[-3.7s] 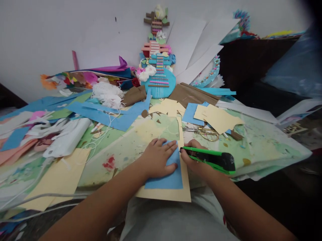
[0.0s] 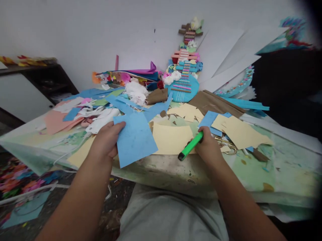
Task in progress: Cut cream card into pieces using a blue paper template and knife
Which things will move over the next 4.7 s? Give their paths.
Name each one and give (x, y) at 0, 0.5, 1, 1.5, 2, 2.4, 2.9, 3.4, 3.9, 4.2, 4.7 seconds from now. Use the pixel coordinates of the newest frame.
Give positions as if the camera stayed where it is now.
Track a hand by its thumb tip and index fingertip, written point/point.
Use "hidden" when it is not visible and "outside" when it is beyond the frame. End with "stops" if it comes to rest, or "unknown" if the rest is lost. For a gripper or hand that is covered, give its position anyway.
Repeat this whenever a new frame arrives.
green utility knife: (191, 145) (184, 157) (178, 163) (191, 164) (190, 145) (189, 132) (179, 130) (175, 133) (179, 146) (187, 162) (178, 154)
blue rectangular paper template: (135, 139) (138, 137) (144, 141) (147, 147) (146, 153) (141, 154) stops
cream card rectangle: (172, 139) (166, 151) (168, 146) (170, 148) stops
L-shaped cream card offcut: (157, 151) (154, 169) (152, 162) (157, 164) stops
left hand: (127, 122)/(127, 121) (134, 123)/(129, 119) (140, 129)/(138, 125) (153, 150)/(155, 137) (152, 154)/(155, 138) stops
right hand: (194, 139)/(198, 132) (175, 146)/(175, 136) (176, 152)/(175, 142) (181, 150)/(180, 137) unknown

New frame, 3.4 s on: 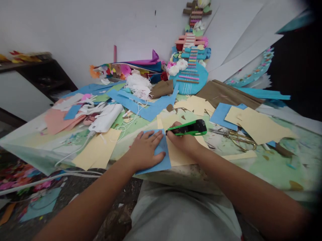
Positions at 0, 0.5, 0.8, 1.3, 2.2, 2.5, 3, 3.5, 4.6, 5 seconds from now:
green utility knife: (188, 129) (195, 144) (207, 162) (193, 152) (177, 141) (180, 143) (187, 144) (195, 147) (208, 144) (199, 141)
cream card rectangle: (184, 151) (184, 151) (184, 151) (184, 151) (189, 148) (189, 149) (194, 147) (187, 148) (194, 145) (189, 142)
left hand: (164, 153)/(164, 134) (164, 152)/(164, 135) (164, 152)/(163, 135) (164, 153)/(164, 135) (166, 149)/(166, 132) (166, 150)/(167, 133) (169, 158)/(167, 133) (169, 158)/(167, 133) (168, 157)/(169, 135) (176, 165)/(171, 156)
right hand: (170, 132)/(174, 132) (171, 146)/(176, 148) (174, 154)/(177, 156) unknown

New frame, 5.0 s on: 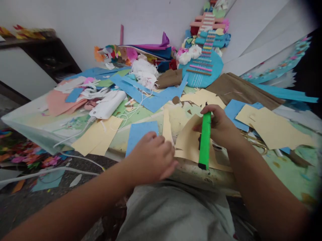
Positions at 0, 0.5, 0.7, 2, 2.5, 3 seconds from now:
green utility knife: (205, 139) (200, 125) (214, 116) (252, 202) (227, 192) (294, 99)
blue rectangular paper template: (141, 136) (141, 136) (141, 136) (141, 144) (119, 148) (123, 141)
cream card rectangle: (194, 139) (193, 130) (204, 124) (267, 122) stops
L-shaped cream card offcut: (168, 134) (168, 150) (167, 150) (167, 153) (166, 154) (233, 73)
left hand: (177, 162)/(173, 151) (193, 183)/(188, 160) (196, 185)/(189, 159) (142, 166)/(147, 154) (109, 165)/(118, 155) (114, 160)/(118, 147)
right hand: (195, 131)/(202, 115) (197, 121)/(197, 108) (209, 112)/(214, 98) (228, 176)/(226, 161) (232, 177)/(220, 172) (279, 105)/(307, 83)

